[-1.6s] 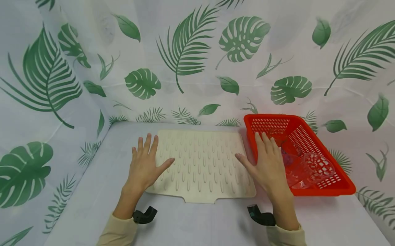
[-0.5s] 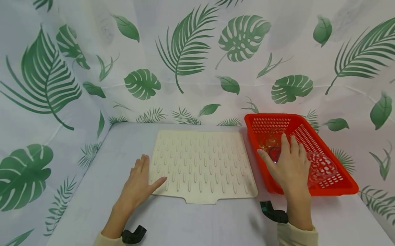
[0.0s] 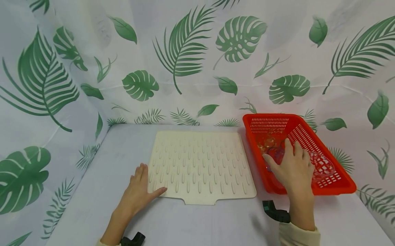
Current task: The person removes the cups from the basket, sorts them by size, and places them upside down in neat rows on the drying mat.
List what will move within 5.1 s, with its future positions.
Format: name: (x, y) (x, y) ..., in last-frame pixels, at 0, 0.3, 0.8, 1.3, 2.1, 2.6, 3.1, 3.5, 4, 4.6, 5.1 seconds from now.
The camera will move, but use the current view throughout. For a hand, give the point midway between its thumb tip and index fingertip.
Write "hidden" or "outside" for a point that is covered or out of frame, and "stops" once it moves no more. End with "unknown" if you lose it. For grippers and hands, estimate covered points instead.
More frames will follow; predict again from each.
pink translucent cup: (281, 167) (281, 167) (281, 167) (281, 167) (281, 166) (282, 166) (285, 160) (287, 157) (273, 157) (256, 157) (241, 157)
right hand: (283, 149) (284, 152) (283, 161) (284, 165) (284, 169) (288, 168) (291, 158) (295, 151) (285, 147) (264, 148) (249, 151)

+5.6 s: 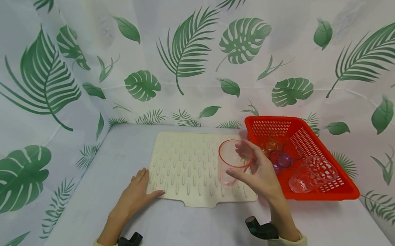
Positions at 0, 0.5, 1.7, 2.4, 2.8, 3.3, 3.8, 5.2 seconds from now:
pink translucent cup: (233, 161) (223, 165) (206, 174) (203, 176) (202, 176) (199, 176) (193, 171) (203, 163)
left hand: (163, 179) (180, 169) (207, 170) (209, 172) (210, 173) (207, 172) (201, 167) (187, 163)
right hand: (240, 154) (231, 158) (213, 168) (208, 173) (208, 174) (205, 175) (199, 179) (221, 165)

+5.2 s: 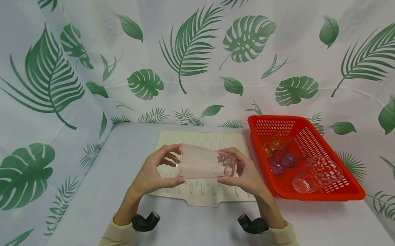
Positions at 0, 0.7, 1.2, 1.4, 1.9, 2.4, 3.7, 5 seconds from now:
pink translucent cup: (206, 162) (214, 170) (219, 175) (218, 175) (212, 177) (204, 170) (186, 141) (174, 134)
left hand: (190, 163) (207, 179) (222, 189) (222, 188) (200, 176) (169, 174) unknown
right hand: (224, 164) (232, 158) (227, 160) (227, 160) (220, 161) (210, 156) (192, 129) (181, 125)

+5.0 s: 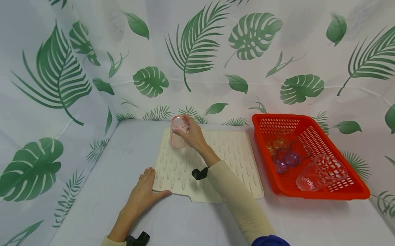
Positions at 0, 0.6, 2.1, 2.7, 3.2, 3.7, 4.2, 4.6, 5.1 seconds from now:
right hand: (186, 123) (185, 121) (190, 123) (202, 135) (226, 140) (257, 138) (292, 135) (321, 136) (342, 144)

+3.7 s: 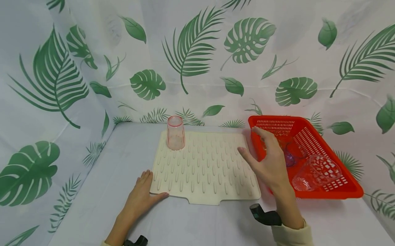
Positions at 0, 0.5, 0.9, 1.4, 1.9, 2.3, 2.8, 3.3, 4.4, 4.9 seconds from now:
clear colorless cup: (316, 173) (316, 173) (316, 173) (316, 173) (316, 173) (316, 173) (316, 172) (317, 172) (313, 149) (291, 144)
right hand: (253, 139) (286, 135) (315, 136) (335, 144) (335, 152) (328, 157) (328, 164) (328, 166) (330, 142) (306, 137)

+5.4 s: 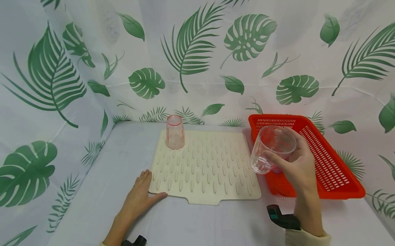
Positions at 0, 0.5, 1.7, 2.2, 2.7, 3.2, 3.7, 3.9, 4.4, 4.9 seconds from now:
clear colorless cup: (272, 149) (254, 150) (224, 161) (214, 168) (209, 172) (204, 170) (199, 166) (195, 163) (204, 159) (213, 170)
right hand: (279, 139) (261, 142) (230, 154) (220, 162) (216, 167) (208, 176) (203, 184) (206, 180) (226, 162) (235, 155)

